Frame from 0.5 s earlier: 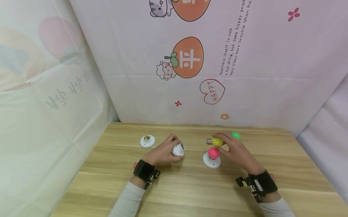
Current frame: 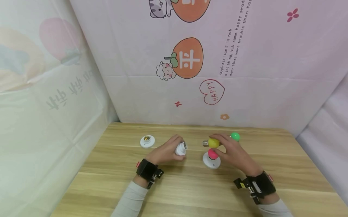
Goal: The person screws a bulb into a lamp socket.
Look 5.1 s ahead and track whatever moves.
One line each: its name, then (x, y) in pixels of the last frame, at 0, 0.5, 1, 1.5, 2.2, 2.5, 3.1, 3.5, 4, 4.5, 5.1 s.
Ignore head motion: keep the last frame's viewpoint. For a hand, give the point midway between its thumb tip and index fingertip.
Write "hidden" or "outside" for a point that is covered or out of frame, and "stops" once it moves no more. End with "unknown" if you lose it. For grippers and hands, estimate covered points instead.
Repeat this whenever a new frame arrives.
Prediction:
yellow light bulb: (213, 143) (210, 145) (208, 144) (206, 145) stops
white lamp socket: (181, 149) (186, 149) (189, 148) (191, 150) stops
left hand: (188, 152) (193, 153) (196, 151) (199, 153) (200, 154) unknown
right hand: (215, 144) (213, 145) (212, 144) (210, 146) (207, 148) stops

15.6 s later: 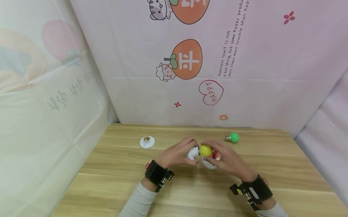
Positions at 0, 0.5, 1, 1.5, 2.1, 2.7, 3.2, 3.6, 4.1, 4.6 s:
yellow light bulb: (205, 151) (205, 150) (205, 151) (205, 150) (205, 152) (205, 152) (205, 151) (201, 149) (199, 148) (196, 150)
right hand: (206, 152) (206, 152) (207, 152) (206, 152) (206, 153) (206, 154) (205, 152) (203, 150) (202, 149) (198, 151)

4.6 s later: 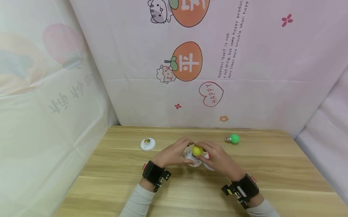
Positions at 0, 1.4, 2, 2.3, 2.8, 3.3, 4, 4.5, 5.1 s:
left hand: (198, 155) (195, 153) (191, 150) (181, 146) (168, 142) (162, 141) (158, 143) stops
right hand: (199, 152) (197, 155) (203, 150) (218, 141) (230, 138) (235, 138) (236, 140) stops

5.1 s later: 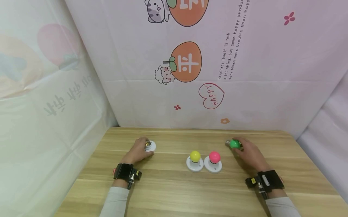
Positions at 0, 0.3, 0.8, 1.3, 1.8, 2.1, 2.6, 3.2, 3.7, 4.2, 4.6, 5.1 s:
green light bulb: (234, 144) (232, 142) (226, 141) (222, 141) (218, 142) (214, 144) (209, 147) (202, 153) (199, 155) stops
white lamp socket: (150, 146) (153, 146) (158, 146) (164, 147) (169, 150) (172, 152) (177, 155) (181, 158) (184, 159) stops
left hand: (155, 147) (157, 147) (164, 147) (171, 148) (177, 151) (180, 153) (185, 156) (189, 159) (192, 160) (193, 162) stops
right hand: (237, 144) (234, 142) (228, 141) (223, 142) (219, 144) (216, 145) (211, 148) (203, 154) (201, 156) stops

